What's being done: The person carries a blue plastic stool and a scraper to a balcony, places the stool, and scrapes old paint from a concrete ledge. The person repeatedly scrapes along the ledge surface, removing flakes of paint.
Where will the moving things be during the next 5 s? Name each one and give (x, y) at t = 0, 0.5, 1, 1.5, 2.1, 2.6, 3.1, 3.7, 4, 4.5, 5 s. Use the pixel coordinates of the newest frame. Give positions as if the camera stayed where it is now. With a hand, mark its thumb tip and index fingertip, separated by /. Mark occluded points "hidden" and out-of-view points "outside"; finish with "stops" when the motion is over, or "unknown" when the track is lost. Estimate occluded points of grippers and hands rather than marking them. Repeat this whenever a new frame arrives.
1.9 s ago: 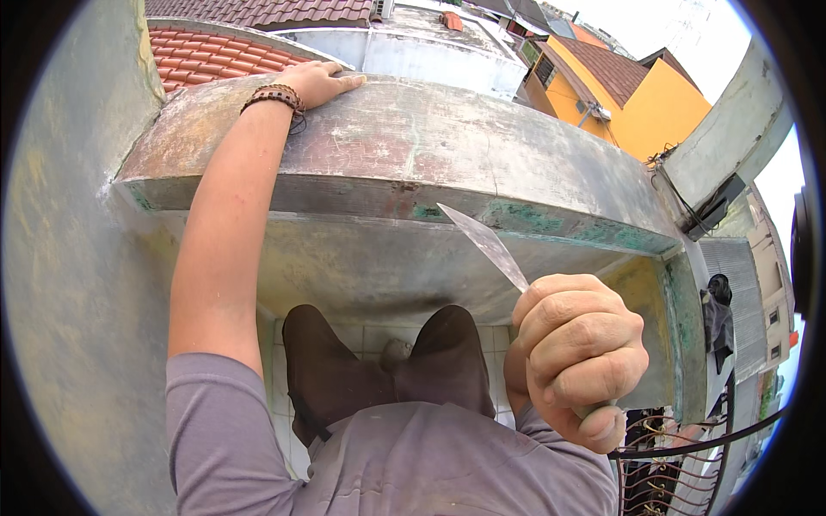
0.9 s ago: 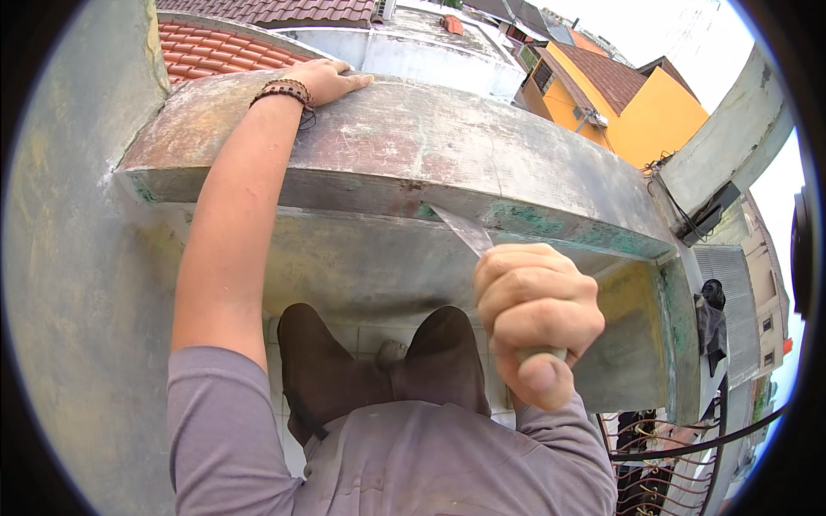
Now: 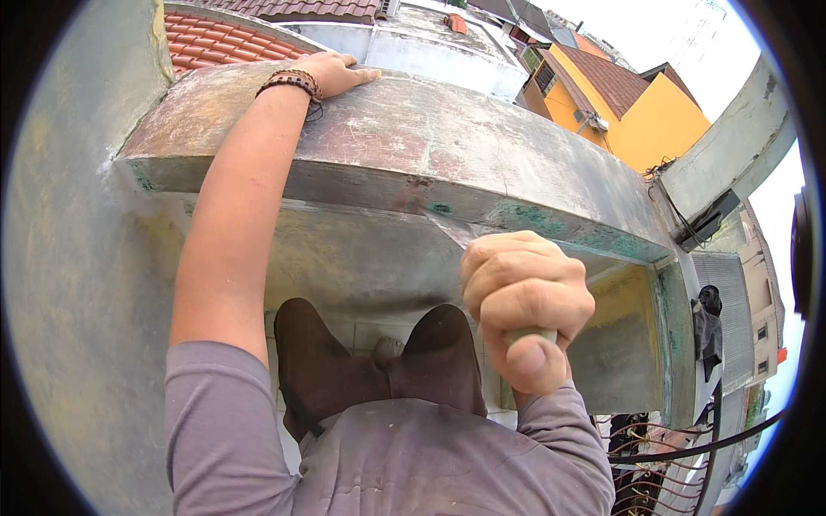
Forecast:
metal paint scraper with wooden handle: (466, 241) (511, 268) (494, 259) (482, 252) (456, 248) (476, 260) (475, 283) (496, 286) (518, 282) (497, 253) (500, 248)
right hand: (506, 358)/(482, 325) (585, 401)/(536, 363) (522, 368)/(500, 343) (498, 389)/(482, 347) (465, 374)/(463, 343) (498, 417)/(490, 373) (484, 428)/(484, 389) (552, 443)/(517, 384) (560, 423)/(534, 371) (546, 393)/(516, 350) (585, 380)/(542, 339)

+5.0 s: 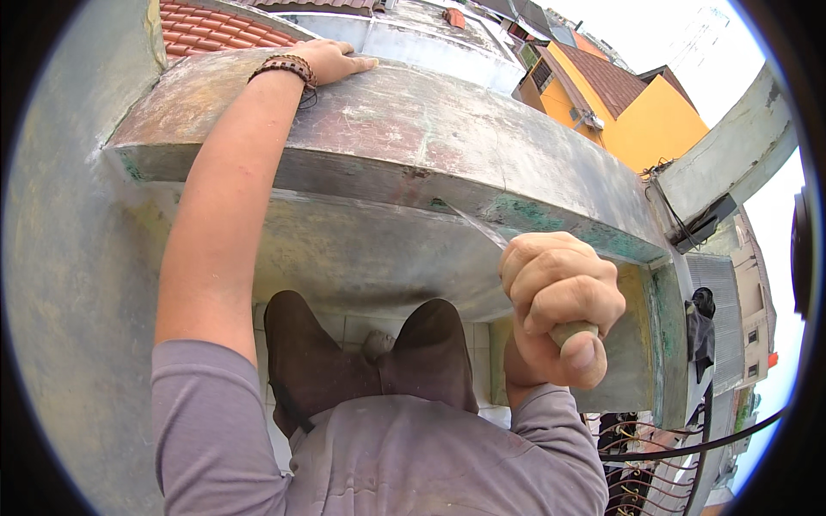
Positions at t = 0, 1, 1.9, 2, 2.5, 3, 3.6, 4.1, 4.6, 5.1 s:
metal paint scraper with wooden handle: (501, 244) (465, 243) (495, 250) (522, 275) (525, 263) (500, 249) (494, 248) (475, 324) (514, 359) (472, 318)
right hand: (588, 384)/(543, 340) (517, 355)/(489, 324) (534, 396)/(511, 346) (574, 433)/(548, 383) (594, 416)/(547, 364) (605, 344)/(550, 320) (606, 321)/(552, 310) (507, 322)/(504, 326) (533, 336)/(535, 342) (488, 360)/(476, 328)

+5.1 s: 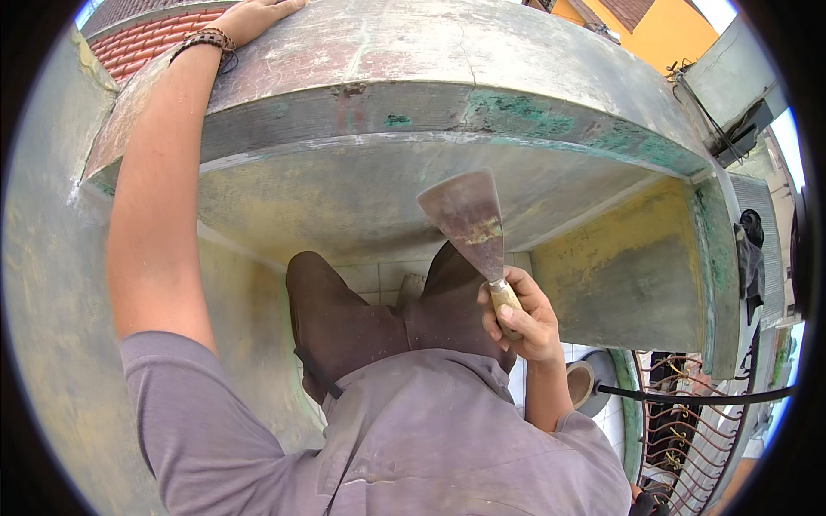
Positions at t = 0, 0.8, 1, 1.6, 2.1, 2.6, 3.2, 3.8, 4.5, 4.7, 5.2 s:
metal paint scraper with wooden handle: (485, 254) (472, 202) (490, 201) (485, 206) (481, 202) (485, 203) (471, 210) (469, 208) (473, 213) (473, 207) (467, 205)
left hand: (292, 11)/outside (306, 1)/(288, 0) (302, 1)/outside (301, 2)/outside outside outside outside outside (307, 2)/outside (308, 2)/(287, 1) outside
right hand: (507, 304)/(493, 265) (487, 252)/(495, 212) (496, 254)/(504, 214) (488, 252)/(496, 212) (487, 248)/(494, 210) (489, 249)/(494, 208) (471, 254)/(478, 213) (465, 252)/(474, 212) (475, 248)/(476, 210) (473, 250)/(476, 212) (472, 246)/(469, 209)

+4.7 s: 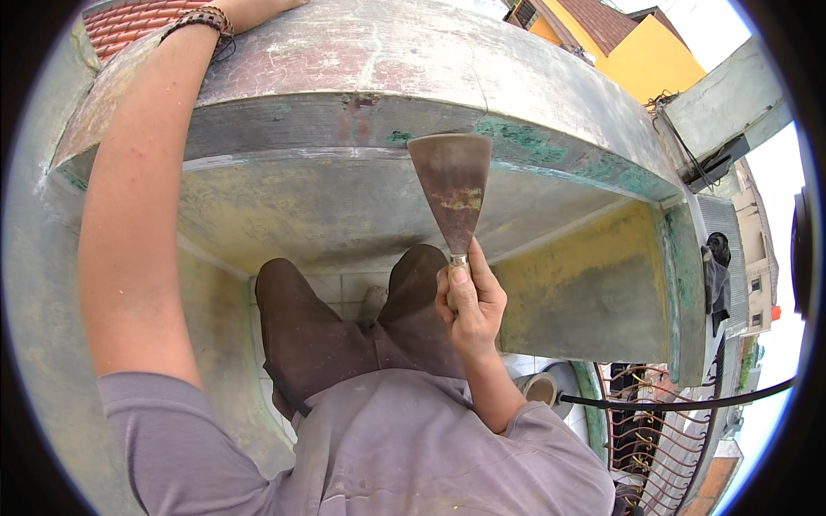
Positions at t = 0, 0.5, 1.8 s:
metal paint scraper with wooden handle: (457, 228) (451, 226) (432, 228)
left hand: (307, 0)/outside outside (428, 240)/(438, 246)
right hand: (457, 271)/(459, 233) (455, 267)/(452, 229) (430, 277)/(429, 244)

